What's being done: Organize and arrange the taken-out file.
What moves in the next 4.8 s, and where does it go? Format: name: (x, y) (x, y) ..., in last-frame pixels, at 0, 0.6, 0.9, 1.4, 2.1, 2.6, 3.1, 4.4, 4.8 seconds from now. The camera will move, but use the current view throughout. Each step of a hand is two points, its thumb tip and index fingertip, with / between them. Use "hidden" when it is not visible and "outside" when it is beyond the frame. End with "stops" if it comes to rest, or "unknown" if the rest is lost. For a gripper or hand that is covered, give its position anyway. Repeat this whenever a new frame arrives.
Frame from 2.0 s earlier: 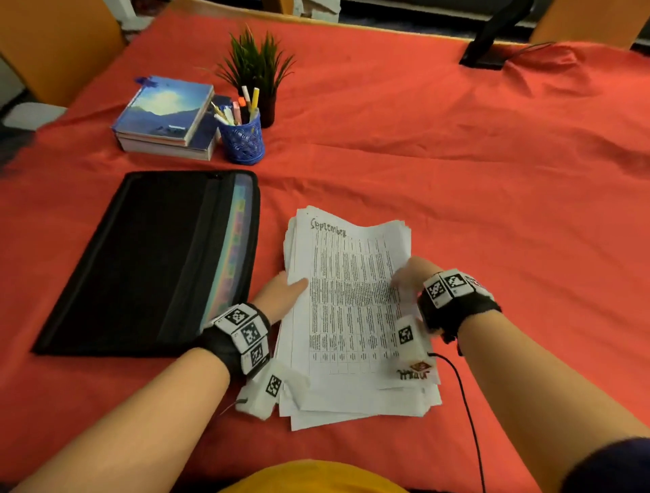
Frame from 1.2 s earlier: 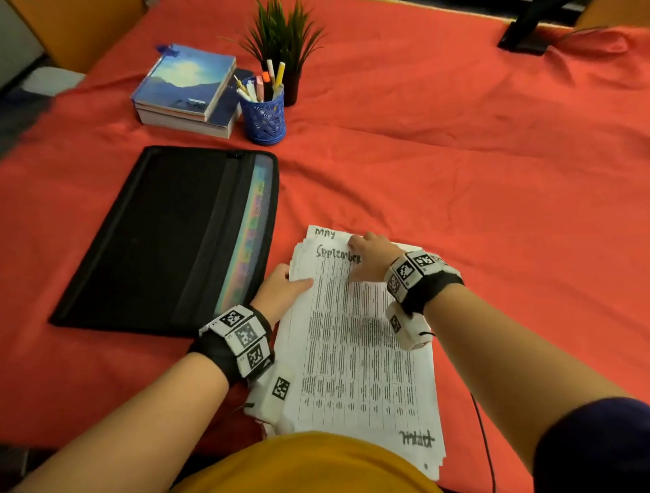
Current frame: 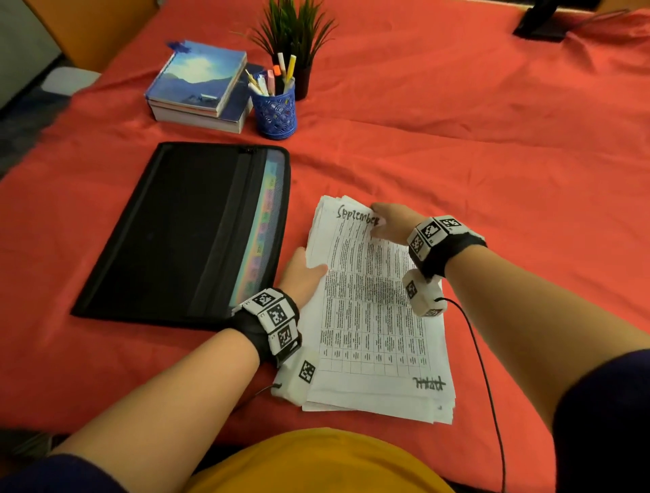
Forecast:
stack of printed papers: (373, 308) (374, 317) (371, 320) (380, 337) (382, 333) (379, 334) (385, 321) (379, 339) (380, 338)
left hand: (325, 265)/(320, 254) (318, 268)/(312, 263) (309, 257)/(313, 258) (328, 246)/(324, 228) (312, 256)/(317, 240) (323, 262)/(328, 248) (333, 240)/(333, 235) (331, 245)/(332, 223) (329, 246)/(331, 226)
right hand: (373, 229)/(367, 216) (357, 256)/(363, 227) (356, 244)/(357, 238) (378, 266)/(376, 258) (374, 262)/(372, 238) (370, 268)/(364, 262) (373, 250)/(366, 243) (378, 268)/(366, 253) (379, 270)/(372, 264)

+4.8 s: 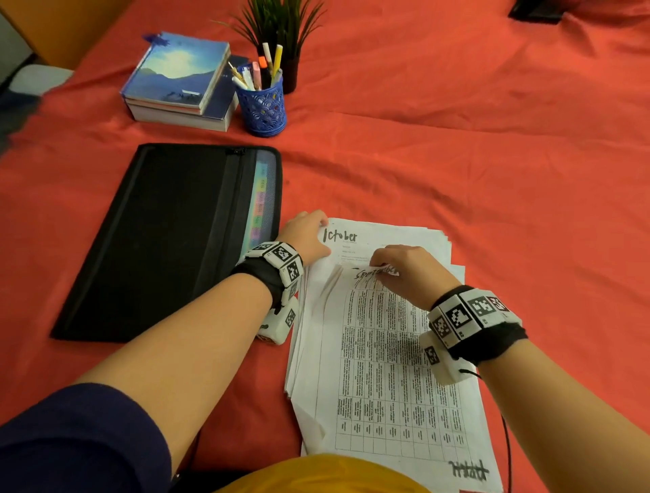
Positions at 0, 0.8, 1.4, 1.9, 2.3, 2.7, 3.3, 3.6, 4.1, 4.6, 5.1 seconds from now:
left hand: (326, 249)/(327, 227) (340, 268)/(344, 252) (334, 230)/(335, 224) (333, 222)/(329, 220) (326, 235)/(328, 225) (338, 243)/(335, 219) (326, 251)/(331, 242) (330, 243)/(333, 228) (334, 230)/(333, 226) (339, 234)/(340, 224) (349, 244)/(345, 231)
right hand: (380, 273)/(372, 268) (386, 276)/(380, 266) (380, 274)/(378, 268) (384, 269)/(374, 253) (390, 274)/(383, 272) (384, 267)/(379, 263) (379, 275)/(373, 267) (384, 279)/(374, 270) (390, 275)/(384, 264) (395, 276)/(389, 265) (388, 269)/(379, 266)

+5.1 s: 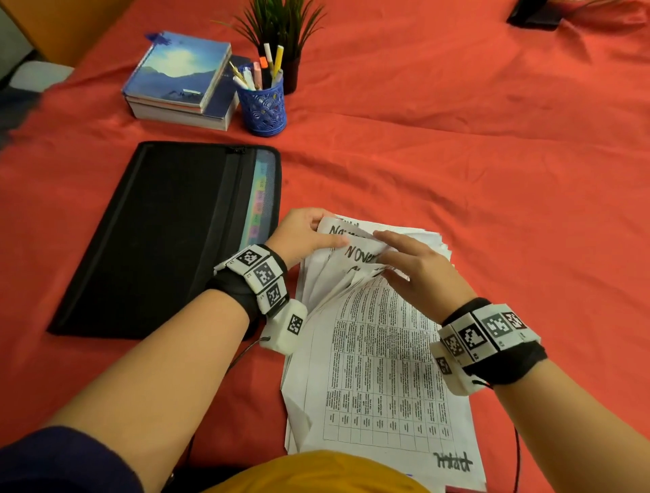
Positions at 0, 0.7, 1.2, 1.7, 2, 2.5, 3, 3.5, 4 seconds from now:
left hand: (346, 243)/(343, 230) (324, 236)/(322, 225) (348, 241)/(345, 236) (327, 262)/(330, 241) (346, 265)/(336, 230) (349, 250)/(337, 212) (323, 234)/(331, 227) (334, 229)/(335, 246) (347, 278)/(340, 267)
right hand: (385, 268)/(376, 264) (390, 284)/(387, 279) (394, 272)/(394, 264) (384, 272)/(378, 262) (385, 271)/(379, 253) (394, 268)/(391, 227) (391, 271)/(391, 256) (390, 276)/(383, 251) (398, 281)/(399, 270)

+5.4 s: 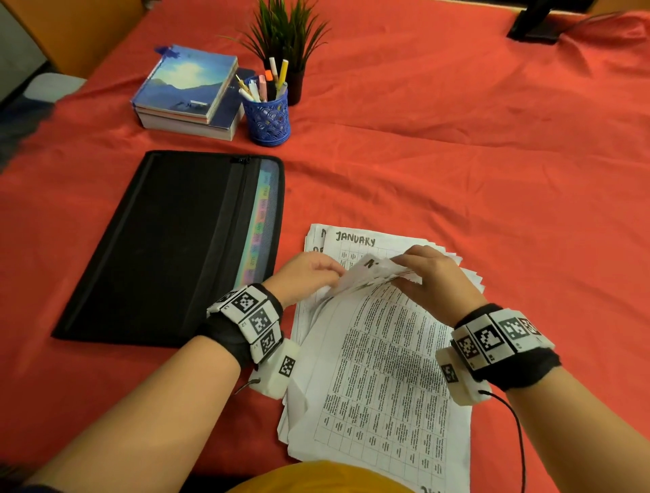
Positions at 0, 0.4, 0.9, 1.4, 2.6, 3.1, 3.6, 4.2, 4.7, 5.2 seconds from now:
stack of printed papers: (382, 358) (382, 355) (377, 353) (379, 341) (378, 356) stops
printed sheet labeled January: (378, 254) (363, 276) (323, 256) (197, 213) (375, 364) stops
left hand: (334, 277)/(349, 273) (344, 288)/(346, 286) (281, 215)/(283, 203) (117, 157)/(120, 141) (310, 264)/(313, 250) (350, 262)/(348, 264) (312, 259)/(316, 250) (348, 268)/(343, 273) (319, 238)/(323, 235) (341, 270)/(331, 237)
right hand: (396, 283)/(390, 263) (397, 287)/(391, 280) (390, 255)/(384, 233) (377, 247)/(382, 226) (391, 275)/(387, 269) (387, 286)/(378, 283) (389, 291)/(376, 286) (396, 291)/(375, 279) (389, 283)/(378, 243) (386, 286)/(375, 280)

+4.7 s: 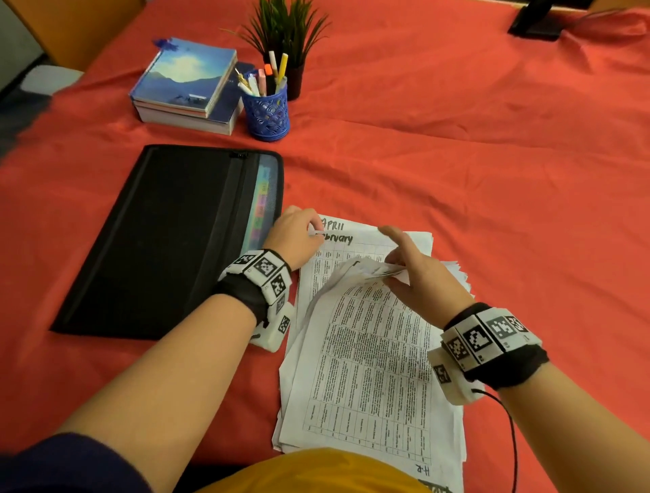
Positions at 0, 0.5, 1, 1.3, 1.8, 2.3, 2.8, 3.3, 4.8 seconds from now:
printed sheet labeled January: (370, 358) (369, 361) (371, 359) (371, 360) (371, 362) (369, 346) (368, 332) (370, 240) hidden
printed sheet labeled January: hidden hidden hidden hidden (358, 251) (289, 226) (183, 217) (347, 348) (377, 375)
left hand: (317, 234)/(321, 230) (339, 265)/(329, 233) (323, 256)/(329, 242) (332, 263)/(330, 244) (314, 260)/(319, 253) (226, 170)/(230, 163) (99, 148)/(103, 139) (321, 257)/(310, 272) (323, 243)/(332, 254)
right hand: (387, 278)/(377, 238) (384, 281)/(373, 276) (392, 287)/(374, 278) (392, 283)/(377, 277) (388, 282)/(373, 278) (377, 258)/(370, 248) (356, 244)/(358, 240) (344, 214)/(360, 237) (396, 286)/(378, 281)

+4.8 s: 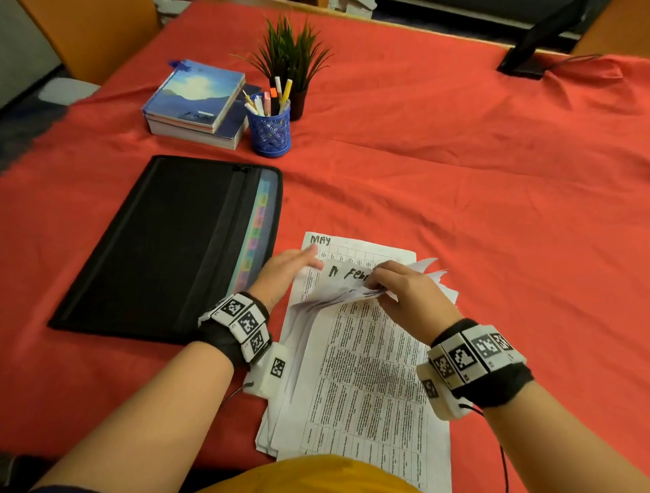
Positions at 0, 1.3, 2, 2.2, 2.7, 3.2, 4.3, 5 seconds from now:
left hand: (317, 253)/(325, 264) (313, 254)/(321, 254) (319, 268)/(317, 257) (314, 256)/(317, 246) (317, 260)/(327, 262) (328, 273)/(337, 275) (334, 292)/(328, 275) (322, 286)/(327, 278)
right hand: (385, 296)/(367, 290) (376, 299)/(365, 260) (367, 303)/(369, 269) (369, 283)/(371, 275) (378, 287)/(373, 289) (372, 303)/(368, 299) (378, 311)/(371, 311) (382, 312)/(371, 311)

